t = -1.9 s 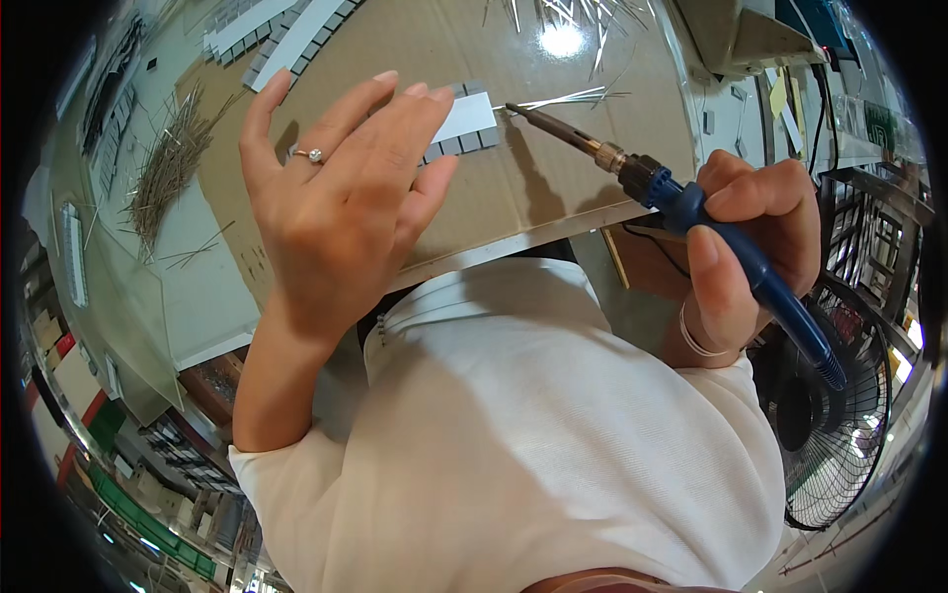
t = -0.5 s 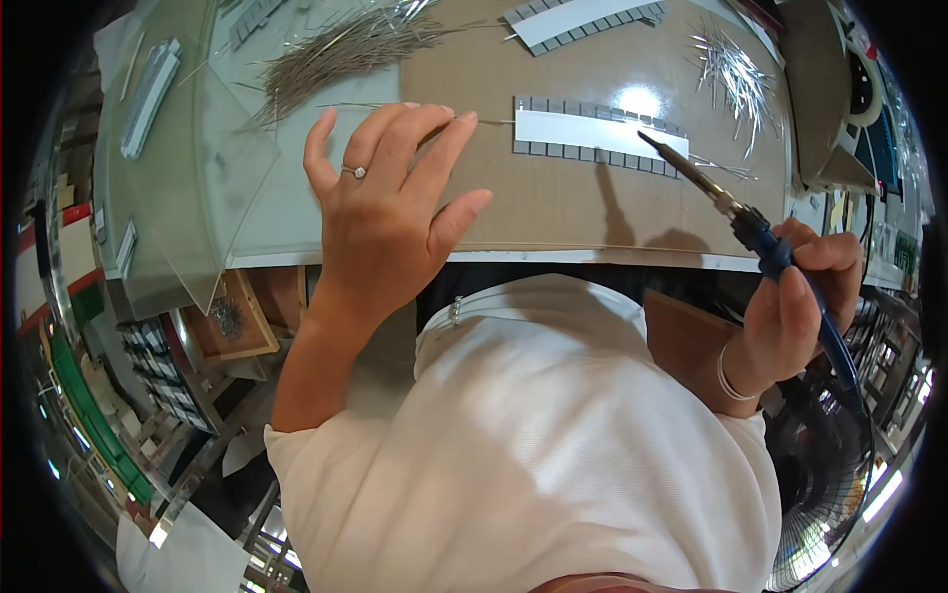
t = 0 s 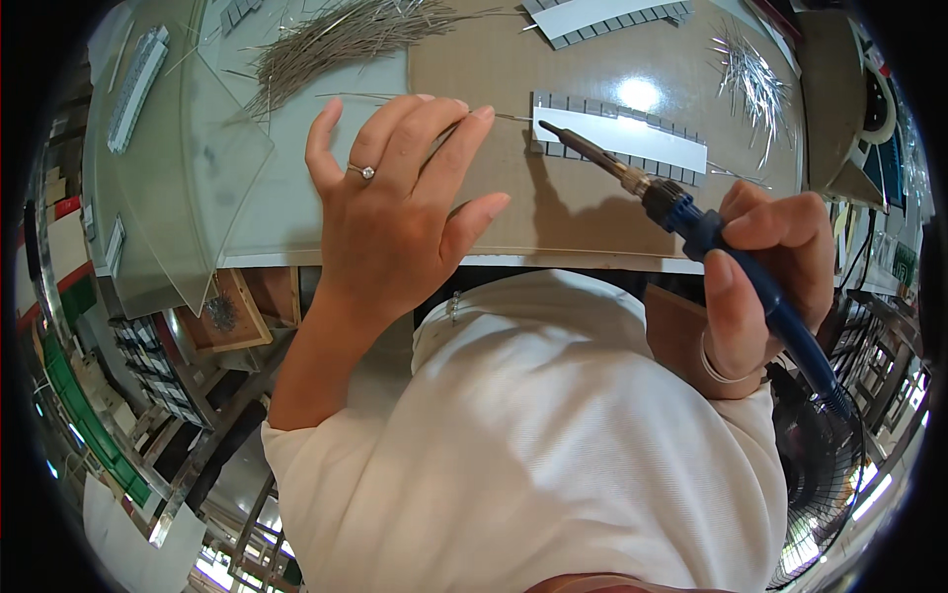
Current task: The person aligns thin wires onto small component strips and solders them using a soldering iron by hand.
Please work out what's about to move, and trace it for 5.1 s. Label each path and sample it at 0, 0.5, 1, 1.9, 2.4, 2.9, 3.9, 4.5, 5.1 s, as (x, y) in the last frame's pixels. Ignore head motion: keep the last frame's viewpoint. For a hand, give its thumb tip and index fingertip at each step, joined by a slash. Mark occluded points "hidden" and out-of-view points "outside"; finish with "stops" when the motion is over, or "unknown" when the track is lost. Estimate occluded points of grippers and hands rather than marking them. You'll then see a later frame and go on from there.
blue soldering iron: (690, 222) (668, 186) (720, 135) (770, 82) (774, 87) (778, 93) (806, 143) (835, 241) (767, 97)
left hand: (496, 192)/(476, 116) (490, 193)/(485, 111) (541, 159)/(520, 107) (498, 152)/(462, 126) (486, 155)/(453, 137) (479, 153)/(455, 134) (389, 203)/(380, 212) (602, 218)/(597, 205) (584, 217)/(580, 214)
right hand: (711, 271)/(745, 241) (697, 230)/(722, 206) (832, 137)/(832, 126) (803, 107)/(793, 104) unknown

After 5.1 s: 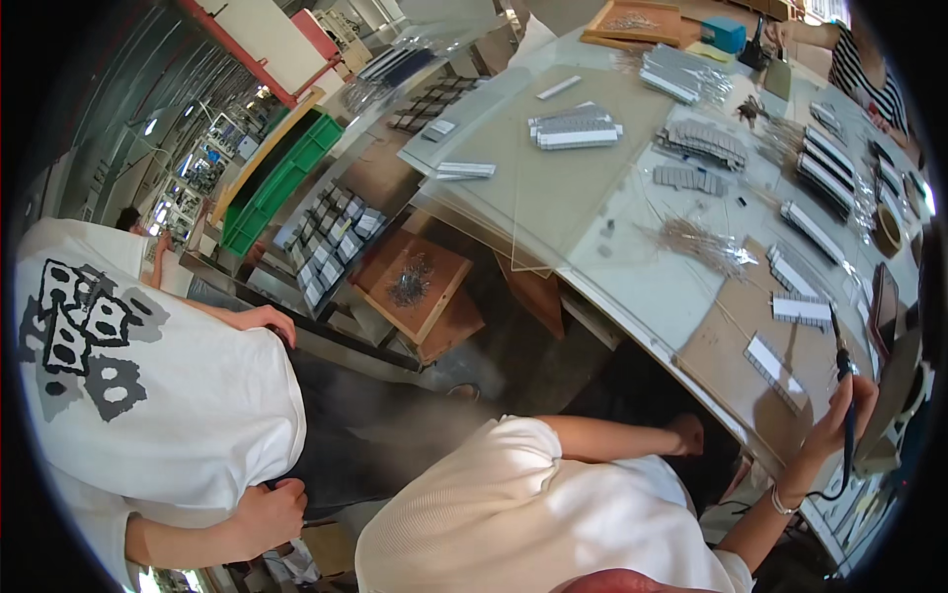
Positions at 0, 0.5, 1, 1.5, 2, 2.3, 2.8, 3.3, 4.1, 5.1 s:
blue soldering iron: (846, 374) (858, 388) (857, 385) (845, 392) (863, 437) (859, 441) (872, 481) (863, 468) (877, 479) (825, 438)
left hand: (697, 455)/(696, 452) (679, 455)/(681, 451) (632, 410)/(629, 405) (676, 356)/(674, 352) (704, 262)/(705, 254) (686, 277)/(689, 271) (685, 268)/(693, 265) (700, 269)/(704, 266) (811, 358)/(813, 357) (699, 299)/(693, 299)
right hand: (853, 379)/(849, 381) (864, 392)/(863, 389) (864, 391)/(864, 390) (851, 407)/(853, 406) (869, 457)/(870, 455) (864, 458)/(865, 456) (864, 516)/(874, 493) (865, 496)/(868, 471) unknown

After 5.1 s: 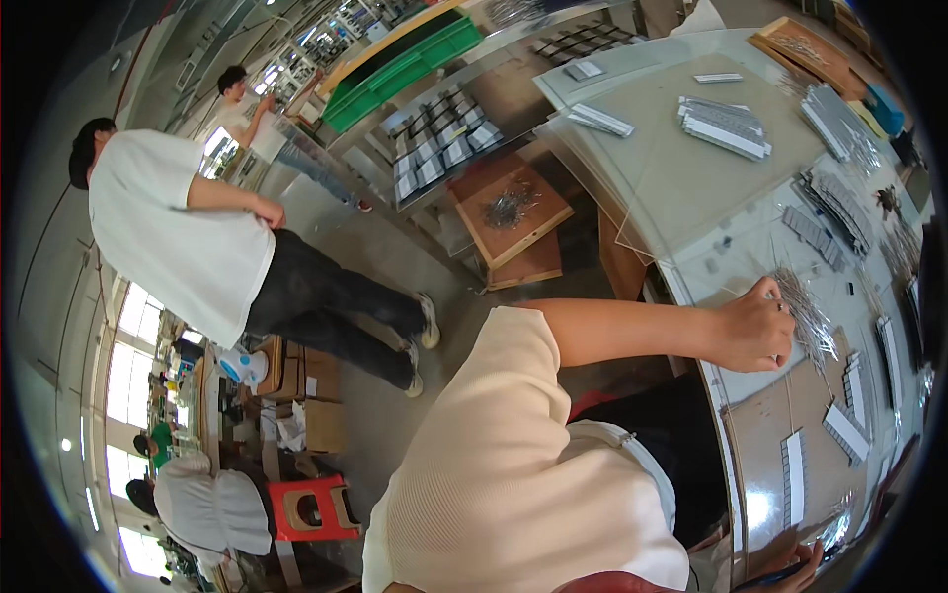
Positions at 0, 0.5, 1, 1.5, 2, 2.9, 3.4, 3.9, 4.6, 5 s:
blue soldering iron: (785, 571) (800, 571) (779, 578) (791, 581) (796, 576) (796, 572) outside outside outside (776, 591)
white and gray component strip: (792, 477) (796, 484) (778, 462) (736, 476) (723, 479) (889, 358) stops
white and gray component strip: (847, 431) (847, 431) (847, 431) (847, 431) (847, 431) (847, 431) (801, 461) (806, 454) stops
left hand: (772, 367)/(768, 364) (753, 490)/(779, 472) (712, 486)/(763, 457) (717, 460)/(726, 461) (713, 461)/(720, 467) (850, 398)/(861, 394) (738, 472)/(781, 461) (745, 260)/(746, 234) (735, 534)/(782, 506) (736, 526)/(784, 492)
right hand: (799, 539)/(819, 538) (804, 547)/(821, 545) (781, 567)/(801, 560) (787, 564)/(803, 561) (781, 567)/(800, 559) (771, 568)/(797, 556) (772, 576)/(790, 572) (781, 585)/(803, 577) (781, 585)/(802, 576) (779, 577)/(799, 569)

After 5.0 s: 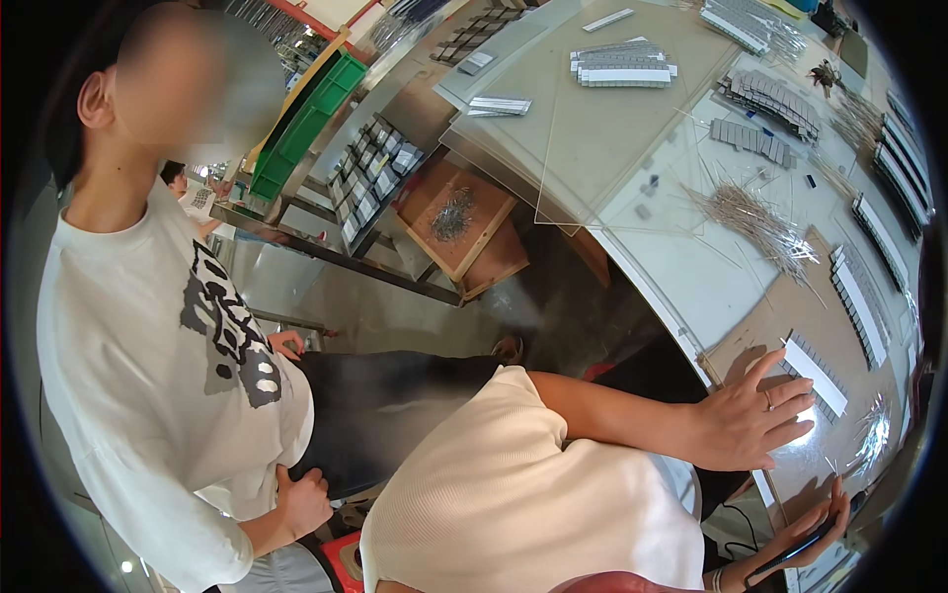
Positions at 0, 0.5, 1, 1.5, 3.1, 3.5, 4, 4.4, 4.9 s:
blue soldering iron: (829, 523) (830, 522) (830, 522) (815, 539) (833, 522) (829, 534) (835, 504) (837, 486) (835, 484)
white and gray component strip: (815, 375) (815, 377) (811, 382) (787, 394) stops
left hand: (763, 472)/(804, 423) (771, 471)/(809, 415) (769, 471)/(809, 410) (723, 441)/(775, 409) (763, 456)/(791, 425) (748, 430)/(783, 418) (751, 434)/(784, 422) (731, 449)/(769, 432) (685, 418)/(707, 410)
right hand: (829, 508)/(849, 494) (828, 506)/(848, 492) (830, 503)/(850, 490) (823, 510)/(835, 502) (838, 505)/(857, 494) (820, 514)/(832, 507) (806, 510)/(830, 492) (814, 490)/(829, 473) (818, 487)/(828, 474)

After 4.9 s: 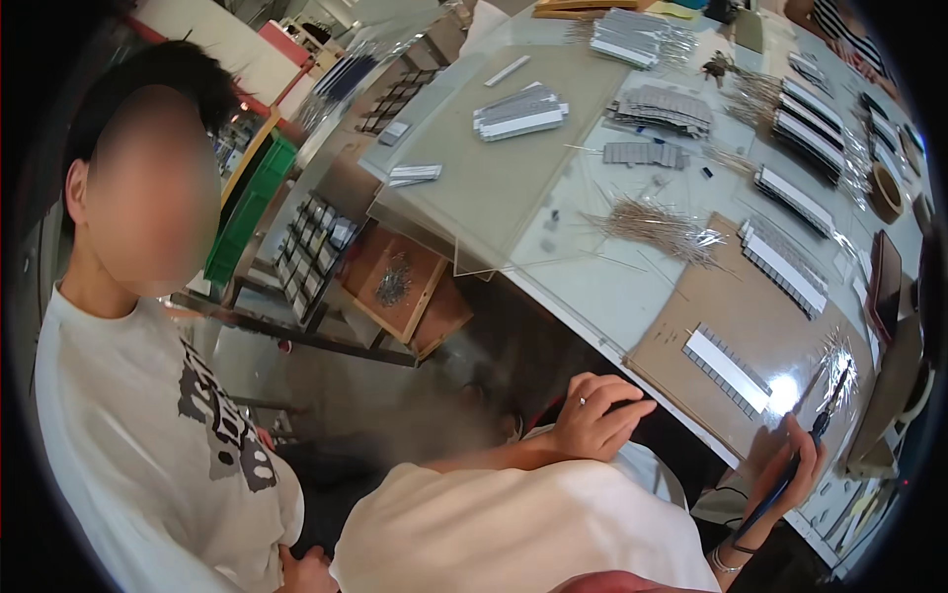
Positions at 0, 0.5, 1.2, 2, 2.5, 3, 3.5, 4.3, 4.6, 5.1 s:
blue soldering iron: (812, 437) (820, 440) (822, 494) (788, 513) (780, 502) (805, 514) (796, 477) (743, 421) (730, 417) (733, 413)
thin silver wire: (669, 278) (669, 278) (669, 278) (669, 278) (669, 278) (669, 278) (667, 294) (680, 322) (674, 327) hidden
left hand: (634, 418)/(651, 405) (683, 420)/(697, 413) (709, 415)/(733, 401) (709, 435)/(737, 416) (708, 437)/(738, 418) (683, 422)/(706, 419) (655, 333)/(674, 296) (664, 378)/(679, 326) (661, 386)/(676, 332) (655, 387)/(680, 331)
right hand: (794, 446)/(800, 431) (799, 452)/(808, 439) (780, 499)/(807, 486) (778, 528)/(801, 529) (773, 515)/(791, 515) (808, 527)/(812, 531) (798, 494)/(812, 494) (736, 440)/(759, 437) (723, 432)/(746, 432) (731, 414)/(755, 411)

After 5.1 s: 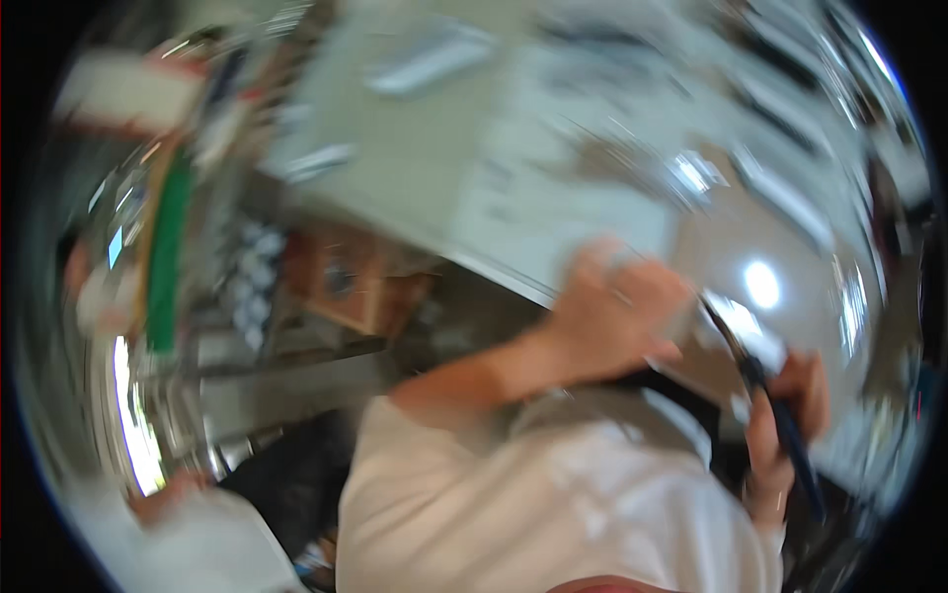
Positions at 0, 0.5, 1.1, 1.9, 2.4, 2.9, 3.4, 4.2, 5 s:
blue soldering iron: (760, 385) (837, 375) (866, 407) (857, 377) (840, 385) (834, 383) (852, 390) stops
white and gray component strip: (745, 329) (745, 329) (745, 329) (721, 404) (788, 143) (799, 127) (819, 145) (813, 138) (813, 138)
left hand: (666, 354)/(687, 291) (694, 351)/(712, 299) (700, 354)/(723, 286) (702, 383)/(699, 382) (749, 144)/(758, 144) (789, 120)/(791, 110) (777, 182)/(787, 161) (746, 293)/(775, 284) (779, 248)/(803, 206)
right hand: (758, 387)/(782, 382) (852, 386)/(847, 385) (874, 409)/(864, 408) (863, 391)/(858, 383) (846, 400)/(846, 404) (841, 404)/(842, 407) (862, 406)/(851, 406) (863, 396)/(853, 392) (857, 401)/(858, 396)

